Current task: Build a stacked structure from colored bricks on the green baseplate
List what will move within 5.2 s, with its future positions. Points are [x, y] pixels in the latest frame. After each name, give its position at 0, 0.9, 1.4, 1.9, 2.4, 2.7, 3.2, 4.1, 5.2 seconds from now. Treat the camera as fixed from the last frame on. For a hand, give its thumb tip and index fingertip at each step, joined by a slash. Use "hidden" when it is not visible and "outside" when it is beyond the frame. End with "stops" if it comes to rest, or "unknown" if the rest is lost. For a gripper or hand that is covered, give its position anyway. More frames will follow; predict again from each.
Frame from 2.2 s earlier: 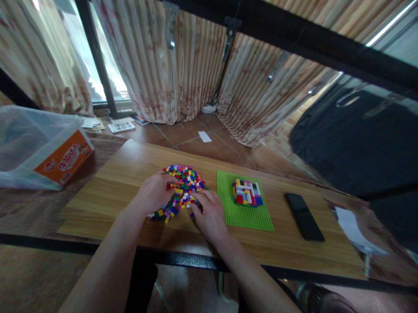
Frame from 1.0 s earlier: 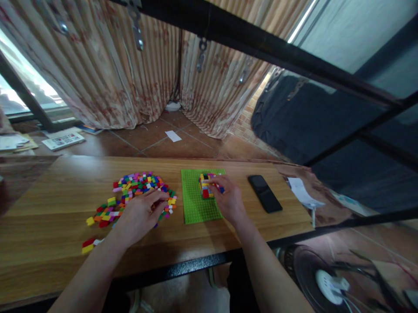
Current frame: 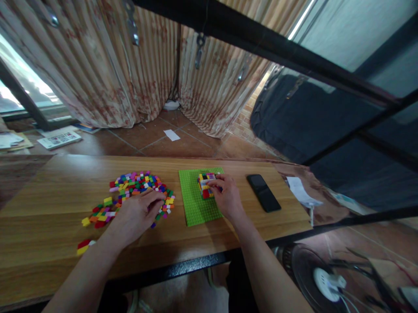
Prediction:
left hand: [162, 203]/[167, 202] [162, 203]/[166, 202] [162, 203]/[166, 202] [159, 201]/[163, 199] [158, 200]/[162, 198] [158, 200]/[163, 198] [151, 196]/[154, 194] [149, 195]/[154, 195] [167, 195]/[167, 200]
right hand: [212, 186]/[206, 185] [208, 181]/[216, 173] [207, 182]/[216, 173] [214, 176]/[218, 171] [214, 179]/[217, 173] [211, 181]/[217, 173] [215, 180]/[218, 171] [158, 207]/[155, 203] [174, 195]/[173, 187]

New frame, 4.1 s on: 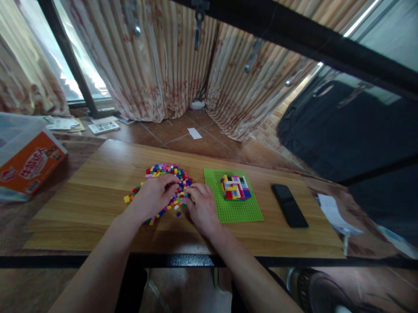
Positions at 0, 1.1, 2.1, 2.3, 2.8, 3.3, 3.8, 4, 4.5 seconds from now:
small green brick: hidden [197, 188] [230, 178] [229, 178] [229, 178] [229, 177] hidden hidden hidden
left hand: [179, 186]/[181, 186] [197, 188]/[194, 192] [186, 192]/[188, 193] [186, 192]/[188, 193] [186, 193]/[187, 194] [185, 192]/[186, 192] [178, 189]/[180, 190] [178, 190]/[180, 191] [153, 180]/[158, 179]
right hand: [183, 198]/[182, 193] [203, 189]/[202, 182] [230, 183]/[228, 181] [232, 183]/[229, 181] [232, 183]/[231, 179] [239, 178]/[237, 177] [204, 193]/[198, 190] [200, 190]/[196, 185] [197, 192]/[193, 191]

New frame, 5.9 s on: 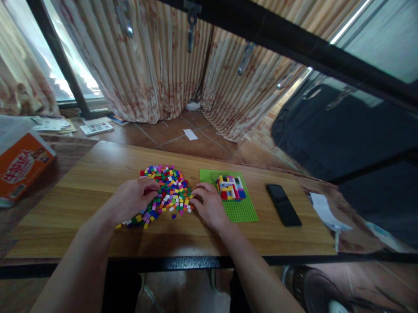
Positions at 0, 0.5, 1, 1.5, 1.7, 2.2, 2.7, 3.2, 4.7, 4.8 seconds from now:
left hand: [157, 192]/[160, 193] [157, 193]/[160, 193] [158, 192]/[160, 191] [158, 192]/[160, 192] [158, 192]/[160, 192] [159, 191]/[160, 192] [159, 190]/[161, 191] [168, 184]/[171, 183] [221, 209]/[227, 186] [221, 208]/[227, 186]
right hand: [192, 199]/[190, 198] [191, 199]/[189, 196] [190, 197]/[188, 199] [190, 198]/[187, 197] [191, 196]/[185, 196] [221, 182]/[220, 177] [227, 187]/[224, 182] [223, 186]/[220, 182] [225, 183]/[221, 183] [225, 182]/[221, 183]

